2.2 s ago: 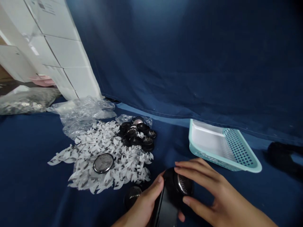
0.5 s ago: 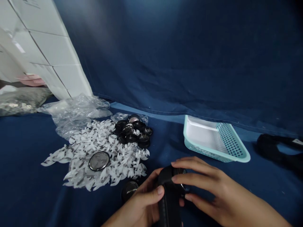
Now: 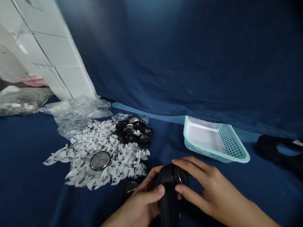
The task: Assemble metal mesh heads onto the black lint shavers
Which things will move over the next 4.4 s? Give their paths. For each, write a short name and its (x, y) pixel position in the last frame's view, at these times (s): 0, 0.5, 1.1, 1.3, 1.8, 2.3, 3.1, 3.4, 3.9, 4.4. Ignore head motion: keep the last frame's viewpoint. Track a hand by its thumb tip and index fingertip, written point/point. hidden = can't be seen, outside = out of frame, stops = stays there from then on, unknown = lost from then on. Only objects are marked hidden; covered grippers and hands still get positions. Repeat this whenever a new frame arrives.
black lint shaver: (169, 194) (168, 192) (168, 194) (168, 194) (169, 194) (168, 194) (167, 191) (167, 188) (166, 187) (166, 191)
round metal mesh head: (181, 177) (182, 176) (184, 181) (184, 182) (184, 183) (182, 180) (182, 178) (181, 175) (180, 176) (181, 181)
left hand: (166, 187)/(166, 170) (164, 190)/(166, 170) (165, 189)/(166, 171) (164, 189)/(167, 173) (166, 188)/(168, 173) (165, 188)/(167, 173) (166, 193)/(164, 171) (167, 196)/(162, 168) (164, 193)/(160, 166) (164, 191)/(162, 169)
right hand: (180, 186)/(171, 163) (185, 188)/(176, 163) (189, 191)/(173, 166) (191, 192)/(174, 169) (193, 194)/(173, 175) (189, 193)/(172, 167) (183, 194)/(174, 159) (182, 188)/(173, 161) (182, 193)/(172, 163) (186, 192)/(171, 167)

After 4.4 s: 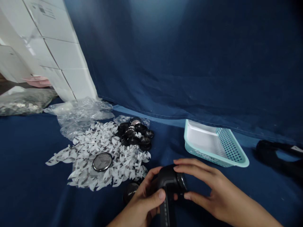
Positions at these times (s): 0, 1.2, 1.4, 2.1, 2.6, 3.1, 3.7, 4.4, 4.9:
black lint shaver: (168, 192) (169, 189) (169, 189) (169, 189) (167, 192) (166, 202) (167, 195) (166, 203) (169, 193)
round metal mesh head: (183, 183) (184, 178) (185, 180) (182, 176) (182, 183) (185, 190) (183, 180) (186, 188) (185, 181)
left hand: (166, 192)/(164, 171) (173, 217)/(163, 172) (172, 213)/(162, 172) (174, 214)/(162, 172) (166, 204)/(164, 173) (159, 183)/(170, 179) (163, 191)/(166, 177) (161, 180)/(170, 182) (172, 219)/(168, 182)
right hand: (188, 194)/(174, 169) (183, 191)/(176, 166) (186, 202)/(178, 160) (185, 185)/(176, 165) (187, 197)/(173, 173) (191, 204)/(172, 185) (185, 198)/(175, 164) (194, 197)/(174, 179) (183, 197)/(178, 176)

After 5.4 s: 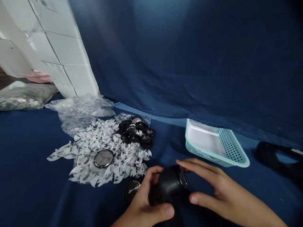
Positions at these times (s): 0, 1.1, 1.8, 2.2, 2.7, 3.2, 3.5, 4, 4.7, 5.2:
black lint shaver: (169, 188) (171, 192) (173, 193) (172, 190) (168, 190) (169, 192) (164, 193) (154, 190) (141, 183) (146, 197)
round metal mesh head: (183, 177) (188, 186) (189, 187) (185, 179) (184, 181) (185, 183) (184, 176) (169, 165) (160, 163) (154, 163)
left hand: (173, 215)/(166, 173) (173, 226)/(166, 169) (175, 224)/(169, 172) (177, 224)/(167, 172) (178, 221)/(166, 173) (179, 219)/(167, 174) (169, 192)/(162, 165) (150, 173)/(162, 186) (148, 184)/(147, 183) (143, 170)/(165, 187)
right hand: (192, 199)/(178, 167) (203, 184)/(185, 167) (190, 211)/(177, 170) (189, 188)/(179, 157) (185, 200)/(175, 167) (185, 198)/(176, 170) (181, 183)/(175, 164) (163, 163)/(161, 155) (155, 155)/(149, 155) (159, 174)/(156, 154)

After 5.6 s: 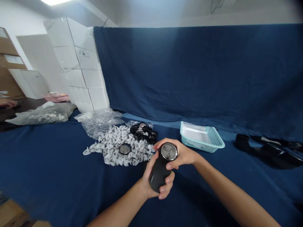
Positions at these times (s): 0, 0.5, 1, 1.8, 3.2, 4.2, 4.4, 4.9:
black lint shaver: (160, 171) (160, 171) (165, 166) (169, 149) stops
round metal mesh head: (169, 151) (168, 154) (175, 148) hidden hidden hidden hidden hidden
left hand: (158, 153)/(175, 169) (158, 152)/(166, 171) (162, 152)/(177, 162) (161, 149)/(175, 159) (168, 162)/(171, 153) stops
right hand: (167, 172)/(157, 148) (165, 169)/(156, 150) (168, 157)/(167, 139) (170, 144)/(168, 147) (168, 147)/(165, 152) (170, 146)/(165, 152) (170, 144)/(164, 150) (170, 143)/(165, 148)

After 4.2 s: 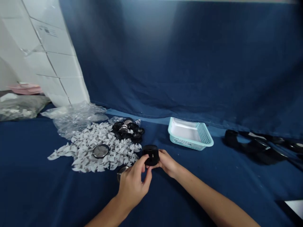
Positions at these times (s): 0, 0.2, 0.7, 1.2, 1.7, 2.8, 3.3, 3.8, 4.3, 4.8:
black lint shaver: (151, 154) (150, 154) (150, 153) (152, 148) (151, 166) (155, 166) (160, 172) (163, 168) (163, 163) (165, 165)
round metal mesh head: hidden hidden hidden (162, 139) (158, 147) hidden hidden hidden hidden hidden
left hand: (149, 168)/(149, 156) (149, 167)/(149, 157) (150, 167)/(151, 156) (143, 158)/(142, 151) (142, 153)/(158, 159) (155, 178)/(149, 149) (158, 182)/(154, 164) (157, 177)/(147, 154) (154, 172)/(147, 162) (154, 172)/(150, 167)
right hand: (152, 148)/(147, 155) (152, 147)/(147, 152) (152, 145)/(148, 150) (157, 141)/(159, 135) (156, 164)/(151, 138) (167, 172)/(163, 149) (168, 178)/(169, 157) (170, 176)/(173, 156) (171, 174)/(176, 155) (172, 176)/(176, 155)

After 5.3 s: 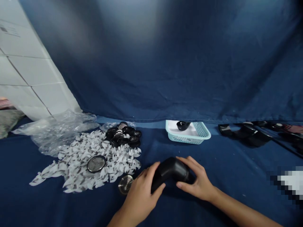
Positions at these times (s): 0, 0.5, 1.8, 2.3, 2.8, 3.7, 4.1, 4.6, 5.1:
black lint shaver: (170, 172) (148, 161) outside outside hidden hidden hidden hidden hidden
black lint shaver: (183, 125) (183, 125) (183, 125) (183, 125) (183, 125) (193, 129) (197, 131) (188, 192) (173, 173)
left hand: (160, 183)/(159, 162) (148, 163)/(150, 166) outside unknown
right hand: (178, 184)/(177, 158) (184, 167)/(179, 155) unknown

